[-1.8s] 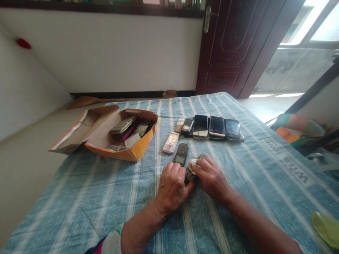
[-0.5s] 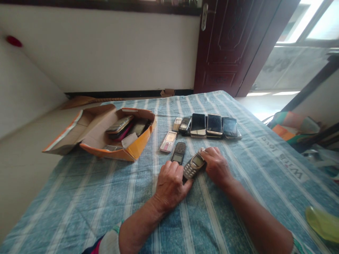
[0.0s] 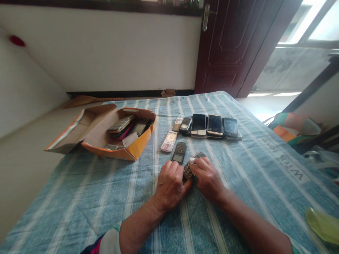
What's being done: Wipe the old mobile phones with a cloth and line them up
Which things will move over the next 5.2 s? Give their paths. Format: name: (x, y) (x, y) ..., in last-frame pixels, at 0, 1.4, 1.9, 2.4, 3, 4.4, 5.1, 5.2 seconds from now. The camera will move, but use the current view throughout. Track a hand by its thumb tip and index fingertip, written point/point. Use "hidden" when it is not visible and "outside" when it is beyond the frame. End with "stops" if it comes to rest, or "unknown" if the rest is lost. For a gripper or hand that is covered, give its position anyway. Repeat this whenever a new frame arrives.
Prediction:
gray keypad phone: (192, 168) (195, 163) stops
small white cloth: (192, 162) (186, 166) (186, 165) (186, 166) (186, 168) (184, 167) (186, 173) (187, 175)
left hand: (191, 175)/(183, 177) (188, 176)/(183, 177) (188, 178)/(184, 170) stops
right hand: (195, 168)/(189, 173) (189, 172)/(189, 182) (188, 172)/(189, 182) (188, 173)/(190, 182) (191, 173)/(191, 183) (189, 173)/(190, 184) (190, 177)/(192, 191) (193, 177)/(192, 191)

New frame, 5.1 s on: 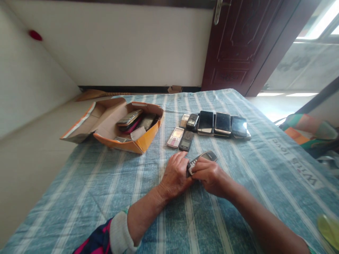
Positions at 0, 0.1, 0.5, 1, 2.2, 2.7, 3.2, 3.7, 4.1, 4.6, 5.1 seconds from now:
small white cloth: (192, 169) (193, 170) (188, 167) (203, 161) (194, 171) (192, 174) (207, 168) (198, 170) (205, 162) (205, 161) (199, 165)
right hand: (196, 173)/(197, 187) (199, 173)/(198, 186) (192, 172)/(191, 183) (210, 162)/(201, 166) (198, 176)/(190, 184) (197, 180)/(191, 188) (213, 167)/(206, 168) (205, 171)/(197, 175) (212, 165)/(203, 166) (208, 164)/(200, 171) (205, 169)/(196, 175)

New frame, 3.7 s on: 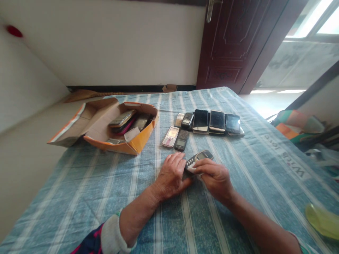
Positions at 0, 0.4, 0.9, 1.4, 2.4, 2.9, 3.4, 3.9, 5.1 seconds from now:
small white cloth: (193, 169) (200, 161) (200, 159) (194, 164) (201, 153) (197, 156) (196, 160) (197, 163) (187, 163)
right hand: (200, 170)/(192, 174) (207, 163)/(198, 164) (203, 163)/(195, 170) (201, 167)/(191, 174) (206, 154)/(200, 163) (202, 157)/(196, 166) (201, 166)/(193, 174) (200, 167)/(193, 176) (193, 163)/(187, 171)

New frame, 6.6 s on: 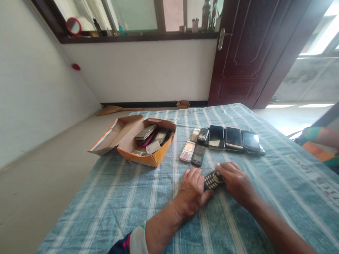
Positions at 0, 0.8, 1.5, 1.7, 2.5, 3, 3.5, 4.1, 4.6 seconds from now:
gray keypad phone: (214, 179) (214, 179) (215, 178) (213, 179) (208, 179) (215, 175) (214, 176) (227, 173) (223, 173)
small white cloth: (218, 169) (219, 165) (224, 158) (221, 162) (218, 168) (210, 172) (236, 168) (237, 174) (239, 167)
left hand: (212, 193)/(205, 180) (211, 191)/(206, 180) (201, 184)/(204, 180) (200, 183)/(204, 180) (202, 182)/(205, 174) (201, 181)/(205, 173) (201, 181)/(206, 175) (225, 176)/(224, 176) (226, 176)/(225, 172)
right hand: (222, 173)/(213, 170) (223, 171)/(214, 170) (230, 165)/(219, 161) (225, 170)/(214, 168) (220, 178)/(213, 181) (213, 183)/(205, 185) (239, 171)/(230, 166) (236, 170)/(229, 164) (243, 174)/(236, 165)

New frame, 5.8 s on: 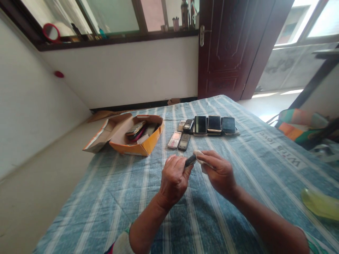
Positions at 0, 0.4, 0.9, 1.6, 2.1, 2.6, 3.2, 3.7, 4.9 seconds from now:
gray keypad phone: (190, 161) (183, 166) (175, 172) (182, 155) (184, 156) (181, 160) (183, 159) (183, 159) (185, 156)
small white cloth: (198, 156) (190, 160) (181, 163) (189, 150) (197, 149) (189, 149) (182, 156) (194, 149) (199, 153)
left hand: (192, 165)/(191, 164) (186, 170)/(185, 168) (177, 174)/(177, 172) (183, 157)/(183, 154) (178, 161)/(178, 157) (179, 164)/(179, 161) (177, 165)/(179, 162) (178, 165)/(179, 162) (181, 161)/(180, 159)
right hand: (204, 162)/(194, 157) (197, 167)/(185, 164) (188, 170)/(176, 167) (194, 154)/(184, 152) (200, 152)/(191, 151) (192, 157)/(184, 158) (181, 166)/(177, 168) (199, 152)/(190, 152) (198, 150)/(193, 147)

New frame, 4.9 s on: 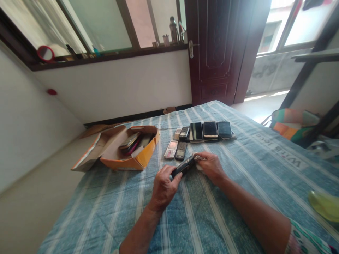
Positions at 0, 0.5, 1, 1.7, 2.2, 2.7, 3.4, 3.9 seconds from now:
small white cloth: (198, 162) (197, 162) (195, 157) (191, 157) (192, 157) (191, 157) (192, 155) (184, 160)
left hand: (179, 173)/(178, 170) (184, 169)/(182, 168) (188, 162)/(187, 163) (186, 165)/(185, 165) (186, 165)/(185, 165) (186, 166)/(185, 165) (185, 164)/(184, 159) (180, 169)/(181, 169)
right hand: (197, 159)/(192, 156) (196, 160)/(190, 157) (196, 158)/(189, 154) (195, 160)/(186, 156) (195, 160)/(187, 156) (194, 161)/(186, 156) (194, 159)/(186, 154) (190, 166)/(178, 164)

